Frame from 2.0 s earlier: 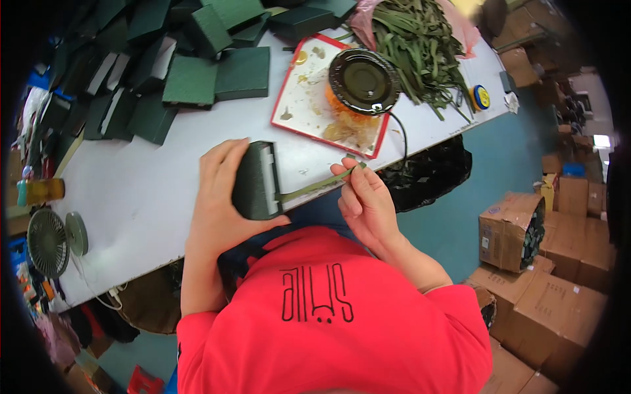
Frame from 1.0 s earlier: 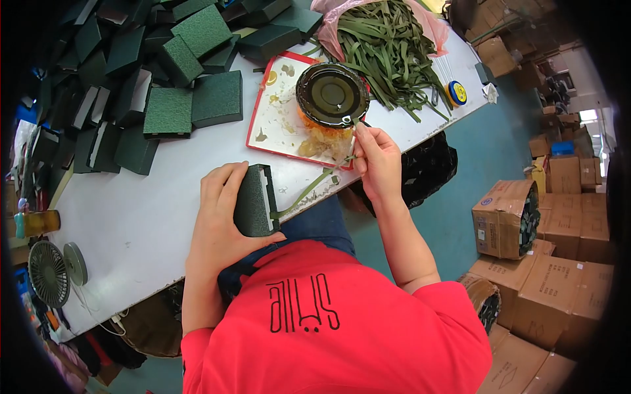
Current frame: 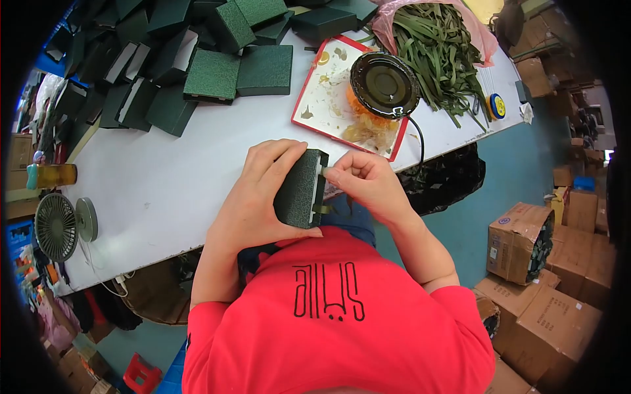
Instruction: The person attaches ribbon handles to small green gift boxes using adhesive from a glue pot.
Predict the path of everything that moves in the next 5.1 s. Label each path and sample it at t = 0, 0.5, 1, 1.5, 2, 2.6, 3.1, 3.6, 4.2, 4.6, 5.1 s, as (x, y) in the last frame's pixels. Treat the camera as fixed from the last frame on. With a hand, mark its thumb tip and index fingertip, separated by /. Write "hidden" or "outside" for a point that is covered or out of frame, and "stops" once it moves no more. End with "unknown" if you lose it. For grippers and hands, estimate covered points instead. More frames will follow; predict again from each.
green gift box: (301, 189) (304, 196) (297, 189) (303, 189) (228, 172) (196, 159) (234, 169) stops
olive green ribbon: (330, 200) (333, 201) (333, 186) (350, 189) (262, 110) (244, 133) (229, 154) stops
olive green ribbon: hidden hidden hidden hidden hidden hidden (444, 142) (450, 145) (444, 145) (480, 175) (452, 152)
left hand: (314, 228)/(305, 147) (314, 231)/(312, 156) (309, 226)/(304, 149) (311, 230)/(305, 151) (234, 176)/(213, 140) (207, 174)/(192, 191) (241, 195)/(237, 152) (244, 194)/(239, 151) stops
right hand: (327, 173)/(331, 180) (322, 177)/(332, 187) (339, 164)/(328, 172) (381, 153)/(373, 156) (440, 104)/(441, 106) (442, 115)/(445, 124) (469, 135)/(464, 125) (483, 139)/(478, 130) (490, 132)/(481, 129) (517, 159)/(511, 157) (464, 136)/(456, 137)

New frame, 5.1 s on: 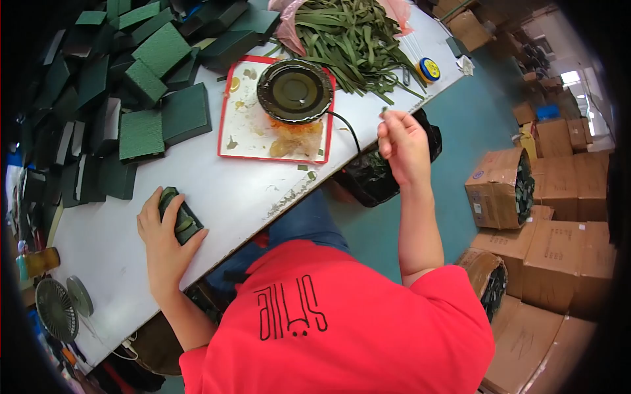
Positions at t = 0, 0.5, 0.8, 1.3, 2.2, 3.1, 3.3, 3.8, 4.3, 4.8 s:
green gift box: (182, 218) (194, 214) (193, 214) (193, 214) (220, 224) (232, 233) (220, 226) (219, 220) (195, 225) (225, 220)
olive green ribbon: (174, 204) (186, 205) (185, 203) (185, 203) (211, 244) (225, 250) (212, 242) (214, 247) (182, 251) (217, 246)
olive green ribbon: (383, 133) (326, 141) (326, 145) (323, 146) (248, 236) (256, 241) (255, 232) (267, 219) (280, 198) (284, 188)
left hand: (199, 234)/(180, 199) (212, 234)/(194, 197) (212, 234)/(194, 197) (211, 235)/(193, 197) (239, 253)/(217, 184) (243, 258)/(233, 195) (236, 252)/(218, 186) (245, 246)/(210, 180) (222, 253)/(179, 192) (244, 251)/(220, 187)
right hand: (389, 113)/(383, 116) (321, 120)/(318, 126) (327, 119)/(325, 126) (319, 114)/(320, 125) (245, 236)/(258, 239) (245, 241)/(257, 249) (251, 221)/(257, 233) (261, 225)/(243, 222) (332, 159)/(316, 152) (322, 128)/(317, 133)

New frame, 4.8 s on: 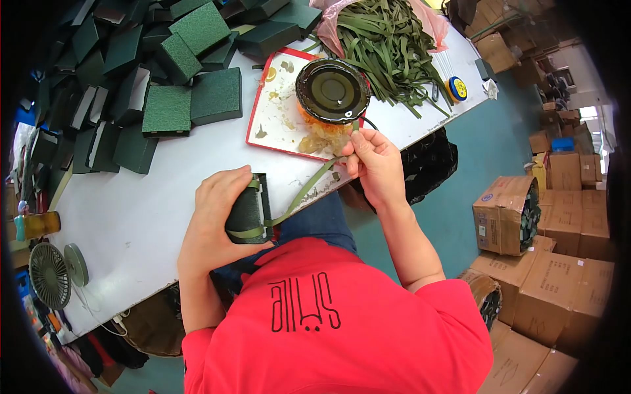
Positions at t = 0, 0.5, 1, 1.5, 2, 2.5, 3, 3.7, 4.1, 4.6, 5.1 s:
green gift box: (248, 209) (258, 209) (252, 210) (251, 226) (258, 234) (250, 227) (236, 214) (230, 218) (150, 224) (122, 260) (122, 260)
green gift box: (134, 151) (134, 151) (134, 151) (134, 151) (134, 151) (134, 151) (134, 151) (134, 151) (134, 151) (134, 151) (158, 171)
olive green ribbon: (237, 233) (243, 232) (237, 233) (225, 248) (234, 252) (226, 247) (213, 239) (207, 250) (135, 239) (128, 223) (123, 207)
olive green ribbon: (311, 184) (317, 178) (312, 189) (289, 235) (292, 233) (298, 228) (290, 202) (273, 191) (185, 181) (128, 203) (128, 203)
left hand: (262, 243)/(250, 174) (273, 241)/(263, 177) (265, 243)/(255, 174) (272, 257)/(268, 178) (269, 257)/(281, 191) (266, 254)/(266, 184) (263, 243)/(247, 170) (264, 241)/(243, 173) (176, 236)/(139, 194) (138, 208)/(113, 180) (173, 193)/(146, 170)
right hand: (357, 132)/(350, 135) (355, 120)/(348, 128) (357, 144)/(355, 154) (289, 203)/(300, 212) (287, 206)/(298, 213) (285, 200)/(286, 209) (310, 164)/(298, 163) (275, 218)/(277, 218) (342, 164)/(346, 164) (388, 132)/(387, 139) (418, 115)/(424, 114)

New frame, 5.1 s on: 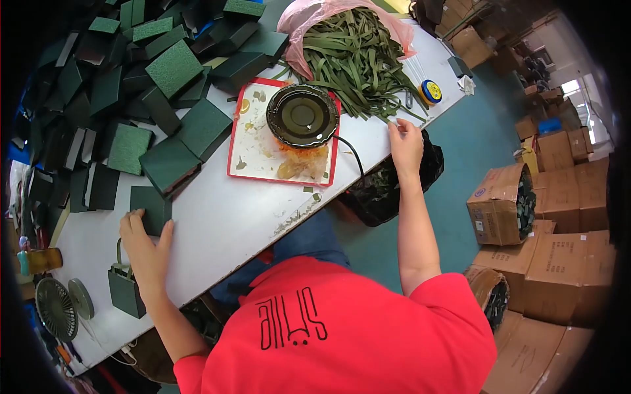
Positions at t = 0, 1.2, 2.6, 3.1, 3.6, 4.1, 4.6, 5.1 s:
green gift box: (150, 207) (188, 233) (207, 224) (210, 224) (216, 227) (228, 240) (238, 246) (228, 234)
olive green ribbon: hidden (413, 116) (336, 202) (342, 198) (330, 195) (260, 249) (269, 253) (275, 237)
left hand: (166, 227)/(139, 207) (200, 249)/(177, 213) (219, 246)/(197, 201) (222, 247)/(201, 203) (231, 251)/(205, 201) (248, 267)/(225, 204) (252, 268)/(240, 215) (253, 257)/(215, 201)
right hand: (392, 125)/(399, 123) (427, 120)/(425, 130) (332, 154)/(328, 159) (324, 142)/(323, 151) (323, 166)/(324, 174) (257, 252)/(270, 254) (263, 254)/(280, 260) (271, 259)/(265, 268)

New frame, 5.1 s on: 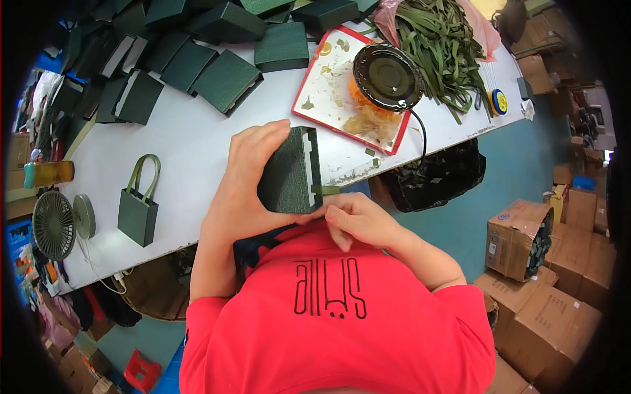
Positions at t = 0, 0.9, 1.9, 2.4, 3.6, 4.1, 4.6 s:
green gift box: (291, 171) (271, 178) (308, 183) (304, 192) (302, 192) (294, 183) (240, 164)
olive green ribbon: (332, 190) (345, 173) (359, 171) (347, 220) (356, 204) (358, 187) (305, 141)
left hand: (303, 206)/(288, 130) (282, 213)/(268, 141) (307, 220)/(316, 149) (305, 227)/(316, 150) (303, 223)/(314, 155) (302, 216)/(301, 144) (246, 190)/(231, 130)
right hand: (322, 213)/(310, 221) (407, 130)/(400, 128) (405, 112)/(401, 123) (350, 169)/(353, 174) (336, 164)/(333, 172) (396, 132)/(386, 127) (524, 153)/(516, 156)

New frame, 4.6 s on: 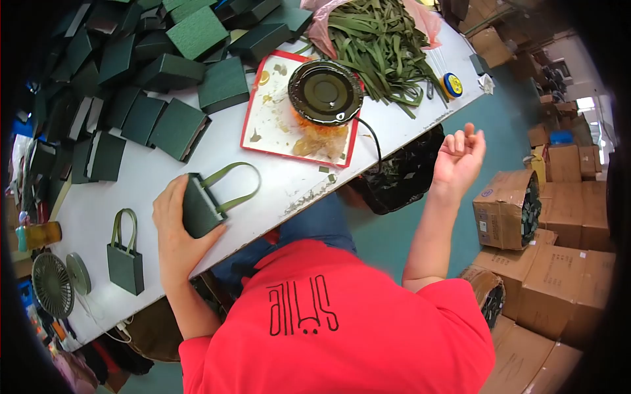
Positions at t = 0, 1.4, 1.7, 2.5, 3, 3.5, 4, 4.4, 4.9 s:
green gift box: (201, 207) (190, 194) (192, 194) (194, 195) (201, 203) (199, 202) (200, 203) (218, 218) (224, 219)
olive green ribbon: (256, 173) (197, 139) (194, 145) (190, 171) (213, 190) (209, 186) (209, 188) (243, 200) (249, 198)
olive green ribbon: hidden hidden hidden (376, 139) (351, 142) (346, 143) (342, 146) (257, 233) (251, 229)
left hand: (213, 229)/(186, 178) (169, 201)/(158, 187) (165, 198)/(153, 183) (218, 231)/(203, 229) (222, 233)/(197, 194) (216, 229)/(204, 198) (213, 227)/(188, 186) (241, 249)/(211, 196) (246, 249)/(221, 196)
right hand: (483, 131)/(474, 137) (417, 97)/(416, 113) (419, 95)/(419, 101) (383, 133)/(377, 128) (351, 123)/(348, 132) (345, 121)/(346, 134) (342, 142)/(342, 153) (258, 232)/(262, 235) (254, 233)/(265, 235)

